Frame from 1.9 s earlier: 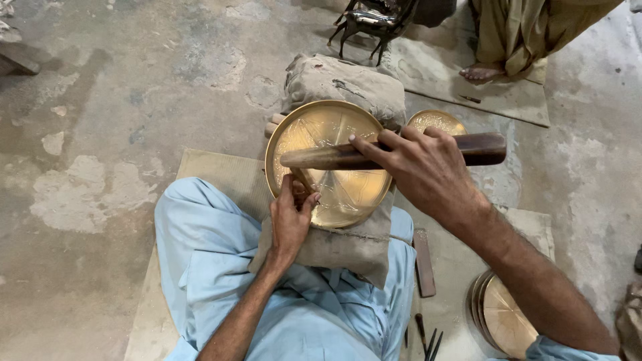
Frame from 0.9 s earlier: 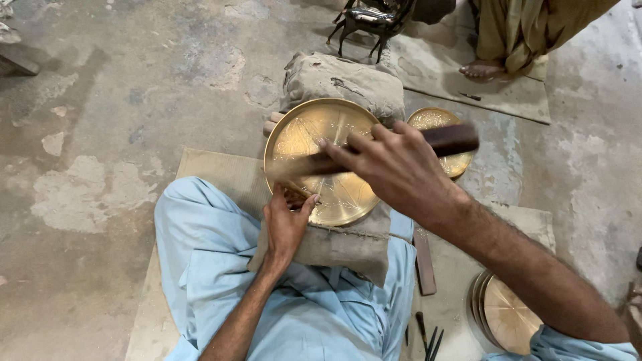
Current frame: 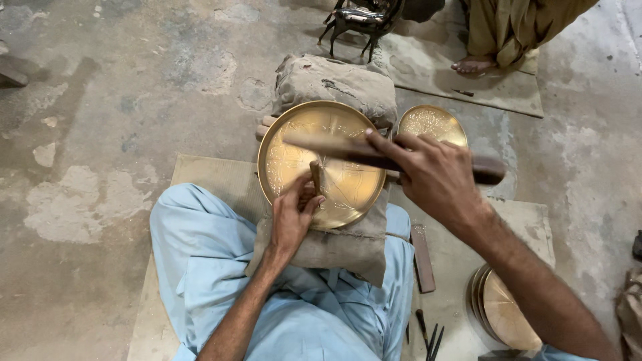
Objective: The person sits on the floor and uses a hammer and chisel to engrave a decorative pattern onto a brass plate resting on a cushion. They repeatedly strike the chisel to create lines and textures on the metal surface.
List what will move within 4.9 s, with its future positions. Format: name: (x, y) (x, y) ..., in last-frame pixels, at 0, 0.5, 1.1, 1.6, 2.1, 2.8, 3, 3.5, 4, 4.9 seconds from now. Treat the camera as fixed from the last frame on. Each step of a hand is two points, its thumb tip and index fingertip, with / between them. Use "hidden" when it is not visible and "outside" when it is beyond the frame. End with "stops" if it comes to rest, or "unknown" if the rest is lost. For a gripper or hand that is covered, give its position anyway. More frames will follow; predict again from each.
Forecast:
long wooden mallet stick: (393, 155) (391, 155) (398, 169) (408, 226) (412, 215) (405, 183) (404, 163) (400, 157) (392, 153) (388, 158)
small engraving chisel: (317, 180) (310, 182) (337, 185) (350, 203) (339, 188) (317, 177) (316, 177) (313, 178) (309, 178) (299, 183)
left hand: (323, 198)/(314, 172) (321, 197)/(308, 176) (328, 199)/(340, 175) (337, 201)/(357, 192) (330, 199)/(347, 177) (318, 195)/(314, 165) (315, 195)/(315, 166) (317, 195)/(310, 168) (316, 195)/(305, 170) (316, 197)/(298, 184)
right hand: (397, 166)/(374, 134) (396, 170)/(378, 133) (419, 206)/(415, 166) (408, 244)/(413, 208) (416, 232)/(415, 196) (412, 198)/(395, 165) (412, 186)/(406, 145) (403, 169)/(390, 134) (403, 164)/(376, 130) (384, 158)/(351, 138)

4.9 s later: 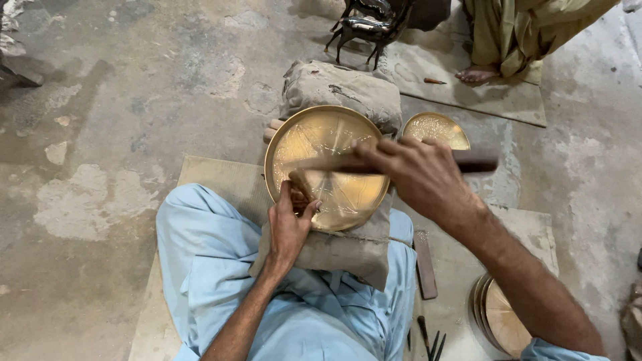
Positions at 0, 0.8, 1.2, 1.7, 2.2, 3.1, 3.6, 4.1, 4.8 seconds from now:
long wooden mallet stick: (391, 163) (412, 178) (399, 159) (391, 159) (372, 152) (413, 177) (403, 163) (403, 172) (411, 197)
small engraving chisel: (303, 188) (326, 185) (323, 186) (313, 184) (303, 190) (322, 187) (325, 184) (336, 184) (345, 195)
left hand: (319, 201)/(302, 188) (325, 206)/(324, 173) (323, 203)/(324, 173) (317, 202)/(308, 177) (317, 204)/(301, 187) (323, 204)/(318, 175) (325, 204)/(323, 173) (327, 205)/(333, 175) (331, 211)/(344, 187)
right hand: (387, 164)/(356, 143) (408, 188)/(398, 153) (410, 188)/(408, 145) (394, 181)/(386, 139) (387, 175)/(368, 132) (417, 186)/(396, 156) (415, 189)/(416, 148) (416, 201)/(419, 161) (424, 230)/(430, 188)

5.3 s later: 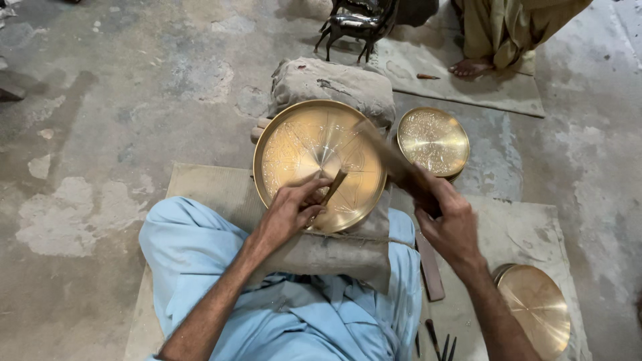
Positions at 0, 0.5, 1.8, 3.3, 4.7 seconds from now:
long wooden mallet stick: (403, 172) (410, 191) (417, 194) (403, 223) (402, 242)
small engraving chisel: (333, 188) (259, 167) (332, 181) (341, 201) (344, 209)
left hand: (323, 206)/(330, 178) (271, 189)/(254, 161) (326, 205)/(333, 173) (328, 212)/(349, 187) (323, 217)/(348, 201)
right hand: (418, 203)/(421, 165) (388, 203)/(398, 194) (399, 227)/(416, 196) (412, 253)/(416, 208) (407, 274)/(416, 232)

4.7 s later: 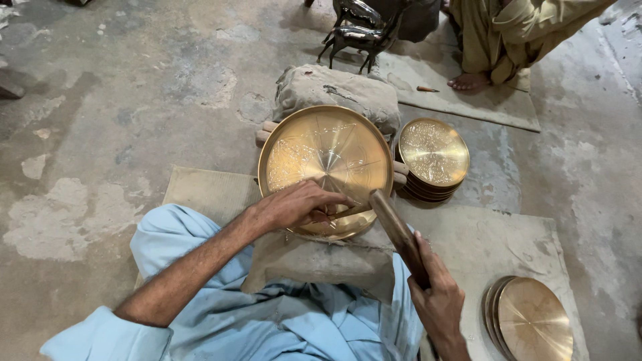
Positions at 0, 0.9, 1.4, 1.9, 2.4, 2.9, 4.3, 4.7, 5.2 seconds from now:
long wooden mallet stick: (407, 247) (413, 252) (397, 258) (425, 238) (403, 177) (445, 181) (448, 214) (442, 211) (444, 225)
small engraving chisel: (349, 212) (349, 214) (347, 216) (328, 174) (323, 172) (355, 178) (361, 185) stops
left hand: (327, 219)/(353, 203) (324, 221)/(351, 206) (320, 226)/(347, 207) (317, 193)/(332, 159) (318, 195)/(323, 165) (349, 199)/(357, 168) (351, 204)/(363, 175) stops
right hand: (412, 279)/(422, 236) (409, 286)/(420, 243) (402, 293)/(410, 249) (404, 248)/(415, 241) (382, 192)/(399, 165) (392, 197)/(407, 185) (454, 236)/(450, 186) (440, 237)/(452, 192) (449, 248)/(443, 201)

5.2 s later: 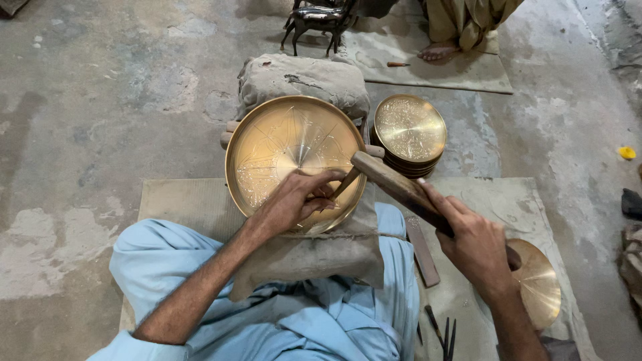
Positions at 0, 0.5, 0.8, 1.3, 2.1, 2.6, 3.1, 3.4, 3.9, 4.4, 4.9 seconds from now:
long wooden mallet stick: (431, 209) (420, 234) (425, 253) (414, 250) (407, 257) (416, 258) (419, 230) (419, 217) (417, 182) (412, 202) (405, 236)
small engraving chisel: (344, 185) (350, 203) (356, 220) (356, 209) (355, 218) (352, 220) (344, 198) (342, 198) (331, 187) (330, 189) (346, 213)
left hand: (335, 206)/(345, 175) (334, 210)/(358, 194) (335, 220)/(360, 213) (339, 214)/(360, 202) (338, 215)/(359, 212) (332, 213)/(354, 212) (328, 210)/(346, 191) (326, 212)/(341, 192) (321, 205)/(330, 174) (321, 210)/(334, 175) (327, 221)/(351, 203)
right hand: (439, 231)/(427, 185) (425, 252)/(429, 214) (419, 266)/(441, 245) (411, 273)/(425, 239) (405, 276)/(420, 251) (407, 273)/(427, 250) (410, 251)/(435, 217) (425, 239)/(435, 201) (430, 214)/(430, 167) (427, 226)/(413, 176) (411, 266)/(419, 226)

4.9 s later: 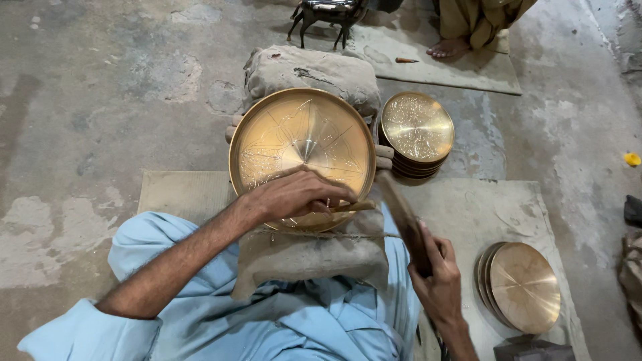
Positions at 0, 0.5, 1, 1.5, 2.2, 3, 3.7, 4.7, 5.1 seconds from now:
long wooden mallet stick: (409, 233) (407, 236) (414, 208) (419, 216) (426, 239) (411, 244) (398, 251) (391, 262) (388, 267)
small engraving chisel: (352, 208) (348, 204) (342, 188) (340, 192) (341, 203) (339, 202) (344, 216) (338, 230) (338, 236)
left hand: (333, 215)/(357, 197) (330, 214)/(350, 198) (319, 205)/(340, 180) (321, 210)/(339, 184) (321, 217)/(337, 195) (323, 215)/(344, 190) (325, 222)/(347, 206) (317, 220)/(345, 219) (314, 225)/(339, 224)
right hand: (413, 263)/(424, 224) (409, 264)/(425, 232) (427, 241)/(432, 195) (416, 244)/(435, 202) (414, 256)/(443, 224) (397, 274)/(423, 245) (403, 276)/(418, 250) (394, 277)/(404, 263) (397, 274)/(405, 258)

